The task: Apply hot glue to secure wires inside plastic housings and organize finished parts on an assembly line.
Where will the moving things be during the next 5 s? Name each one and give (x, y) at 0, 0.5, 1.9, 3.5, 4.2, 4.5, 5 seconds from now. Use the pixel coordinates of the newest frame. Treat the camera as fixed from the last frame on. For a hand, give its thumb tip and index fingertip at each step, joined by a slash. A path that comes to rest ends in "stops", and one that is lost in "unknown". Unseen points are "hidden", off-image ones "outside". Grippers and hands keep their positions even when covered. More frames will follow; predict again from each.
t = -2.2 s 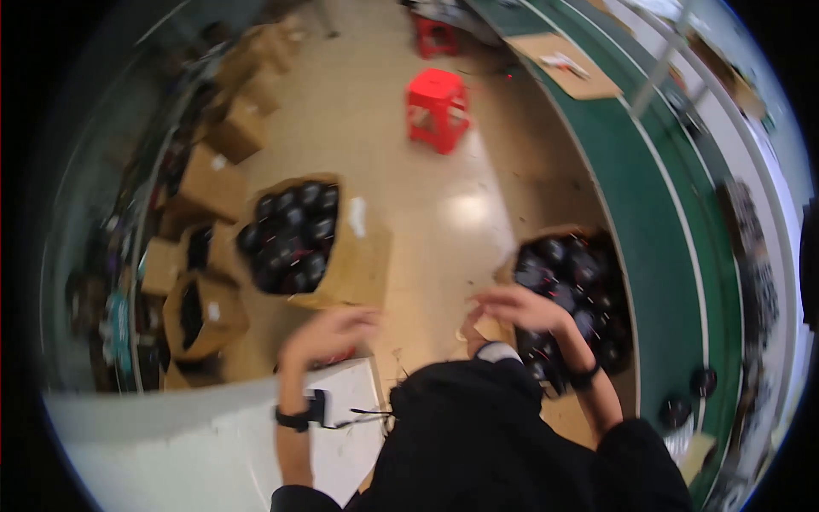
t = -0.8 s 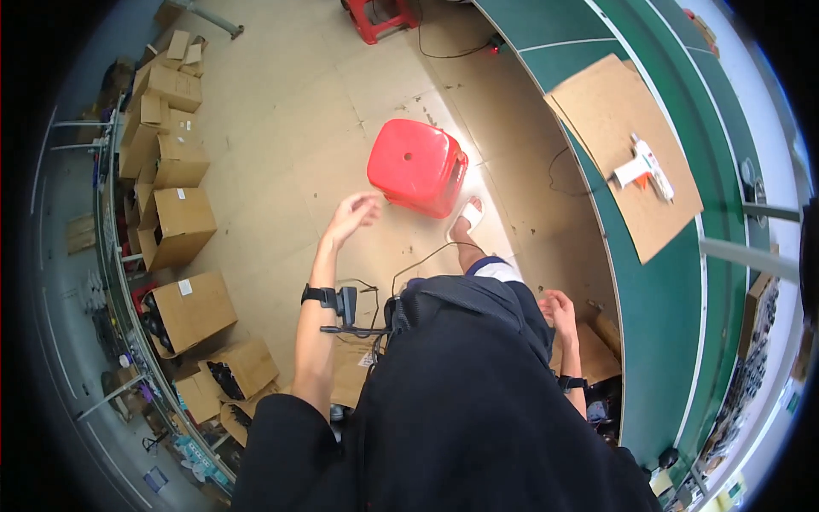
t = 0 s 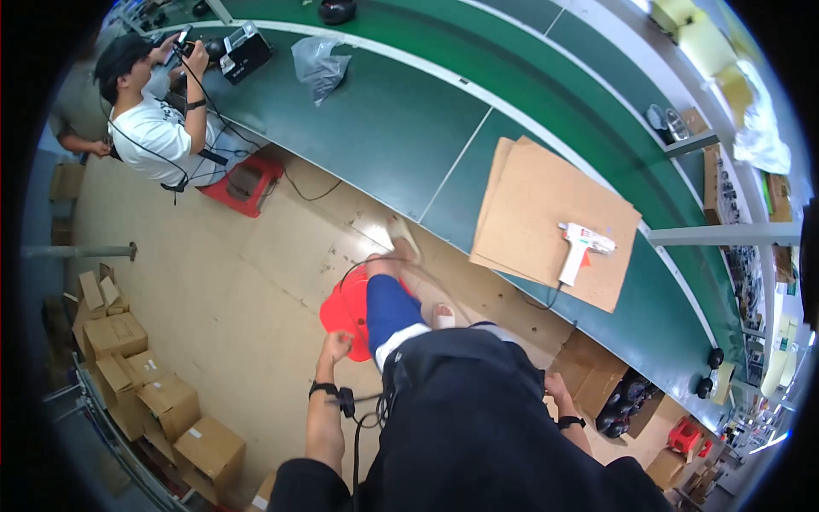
left hand: (349, 327)/(351, 330) (302, 58)/(318, 54) (543, 211)/(535, 224) (462, 207)/(487, 212) (334, 279)/(340, 278) (367, 251)/(376, 249) (385, 268)/(402, 259)
right hand: (540, 370)/(536, 379) (395, 194)/(389, 194) (626, 134)/(618, 120) (561, 260)/(583, 255) (458, 333)/(466, 327) (484, 310)/(489, 304) (515, 342)/(515, 337)

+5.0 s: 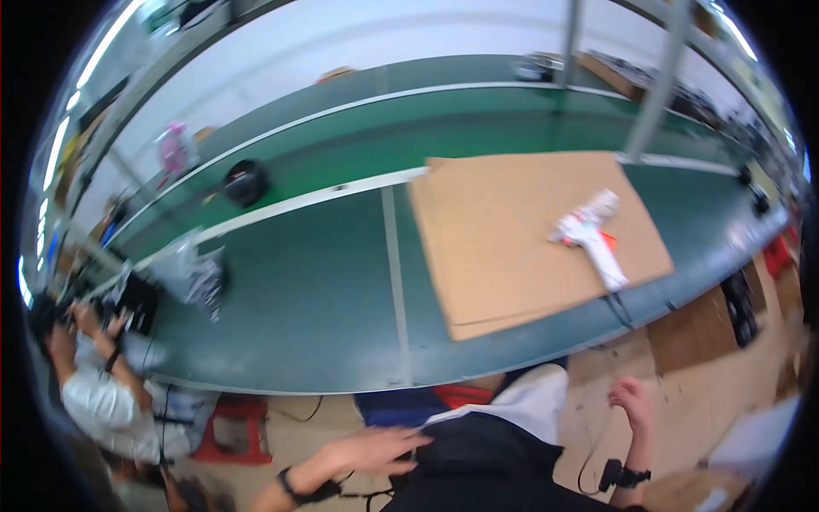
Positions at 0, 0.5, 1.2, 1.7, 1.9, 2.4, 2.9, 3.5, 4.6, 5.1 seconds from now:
white hot glue gun: (587, 228) (579, 226) (597, 238) (613, 246) (662, 233) (630, 280) (597, 294) stops
round black plastic housing with red wires: (244, 183) (244, 183) (262, 169) (389, 248) (462, 285) (496, 282) stops
left hand: (415, 463)/(428, 437) (243, 231)/(232, 214) (272, 176)/(223, 172) (381, 300)/(366, 208) (455, 350)/(435, 237) (461, 284)/(466, 268) (456, 290)/(469, 274) (444, 317)/(454, 298) (455, 273)/(465, 255) (475, 239)/(483, 229)
right hand: (620, 394)/(616, 389) (596, 287)/(603, 250) (610, 284)/(618, 243) (615, 279)/(625, 250) (634, 267)/(638, 251) (629, 332)/(618, 306) (604, 348)/(592, 337) (618, 338)/(611, 308) (618, 349)/(616, 317) (606, 349)/(620, 307)

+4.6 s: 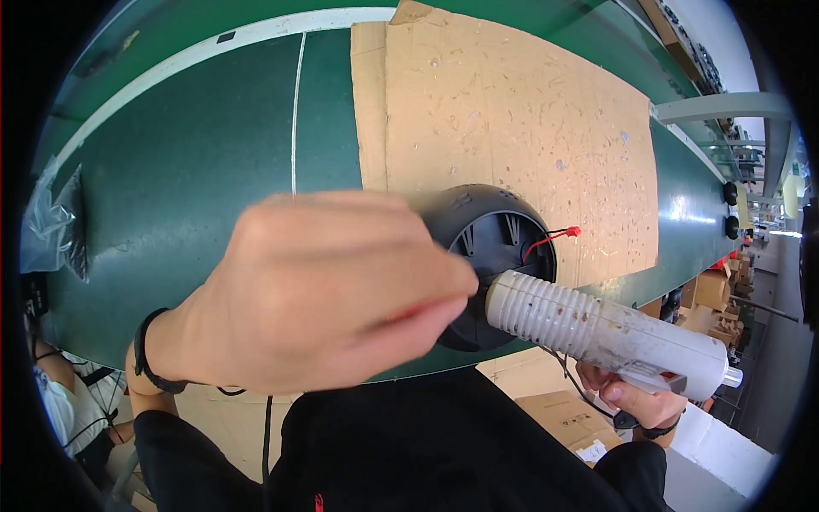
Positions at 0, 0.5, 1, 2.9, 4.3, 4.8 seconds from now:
white hot glue gun: (614, 339) (613, 342) (614, 349) (621, 356) (636, 367) (648, 366)
left hand: (421, 295)/(455, 280) (480, 229)/(502, 210) (477, 219)/(500, 203) (393, 266)/(415, 249) (593, 225)/(563, 230) (564, 222)/(543, 225)
right hand: (591, 404)/(599, 344) (581, 406)/(610, 342) (576, 414)/(604, 357) (589, 402)/(625, 350) (611, 440)/(627, 397) unknown

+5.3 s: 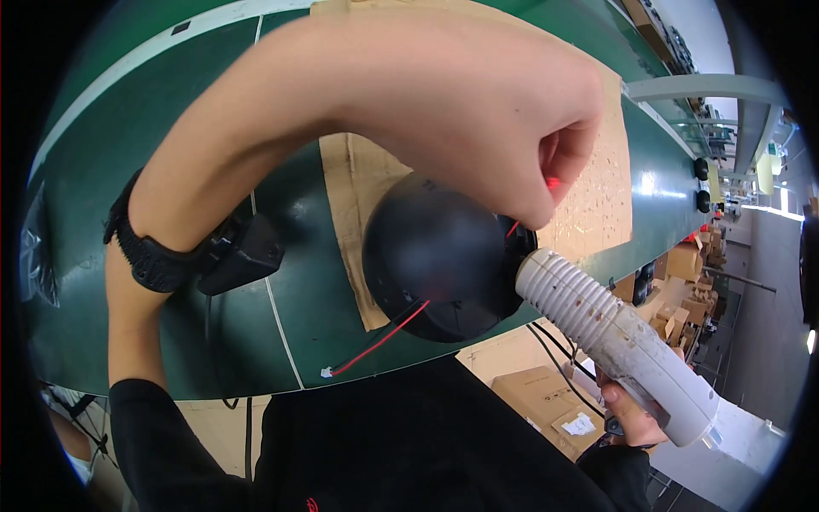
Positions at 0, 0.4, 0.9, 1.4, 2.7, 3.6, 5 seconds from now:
white hot glue gun: (622, 348) (608, 334) (604, 338) (602, 341) (598, 322) (603, 317) (586, 257)
round black plastic housing with red wires: (448, 256) (448, 256) (448, 256) (448, 256) (448, 256) (448, 256) (411, 257)
left hand: (534, 198)/(528, 190) (419, 214)/(444, 225) (411, 214)/(437, 226) (427, 199)/(449, 208) (409, 176)/(424, 182) (413, 177)/(422, 182) (374, 215)/(403, 152)
right hand: (598, 403)/(609, 356) (585, 381)/(597, 352) (586, 377)/(601, 359) (573, 389)/(585, 359) (584, 367)/(569, 332) (587, 359)/(572, 333) (569, 290)/(570, 258)

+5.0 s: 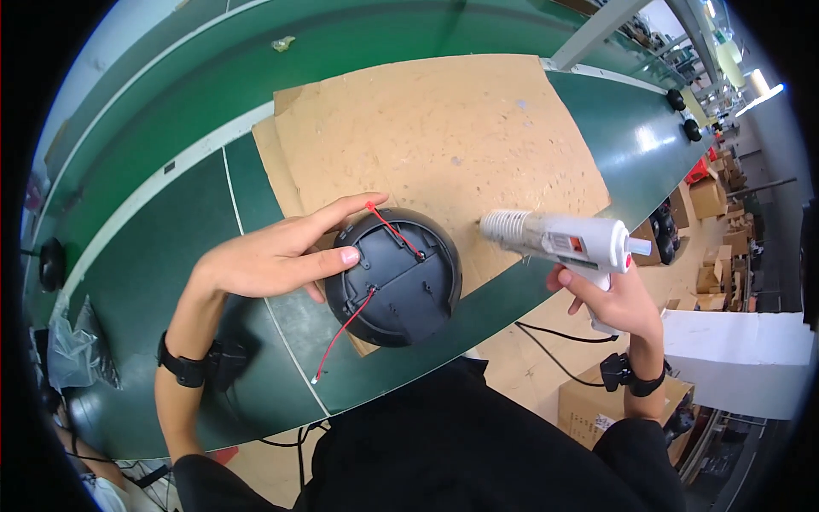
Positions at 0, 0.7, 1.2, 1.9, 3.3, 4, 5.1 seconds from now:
white hot glue gun: (569, 243) (604, 315) (601, 302) (607, 282) (546, 230) (569, 304) (606, 319)
round black plastic housing with red wires: (393, 278) (525, 111) (655, 107) stops
round black plastic housing with red wires: (51, 265) (51, 265) (51, 265) (51, 265) (97, 199) (404, 285) (390, 288)
left hand: (362, 254)/(380, 201) (560, 93)/(548, 86) (568, 133)/(553, 127) (526, 181)/(519, 177) (89, 193)/(79, 187) (373, 272)/(386, 216) (443, 218)/(447, 214)
right hand: (561, 278)/(558, 250) (589, 322)/(593, 304) (591, 310)/(591, 296) (594, 299)/(590, 283) (541, 256)/(517, 251) (563, 347)/(548, 318) (580, 391)/(594, 350)

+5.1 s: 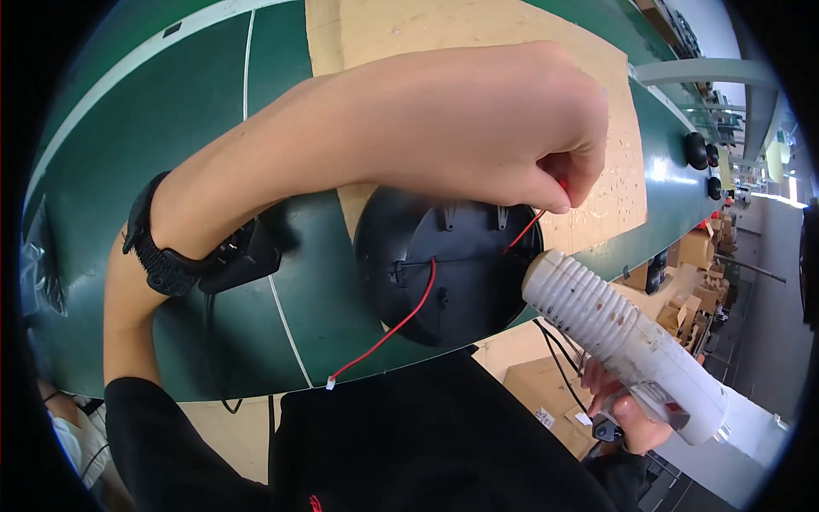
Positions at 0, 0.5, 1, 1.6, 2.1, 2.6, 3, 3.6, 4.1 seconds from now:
left hand: (552, 197)/(552, 192) (555, 188)/(554, 181) (546, 184)/(543, 177) (538, 179)/(540, 178) (493, 248)/(517, 264) (467, 240)/(488, 262) (453, 242)/(471, 263) (444, 243)/(462, 257) (556, 204)/(576, 202)
right hand: (594, 412)/(607, 371) (627, 408)/(655, 355) (631, 403)/(665, 341) (619, 403)/(661, 359) (603, 406)/(648, 358) (605, 403)/(646, 349) (606, 402)/(639, 356) (608, 405)/(636, 361) (617, 401)/(637, 357)

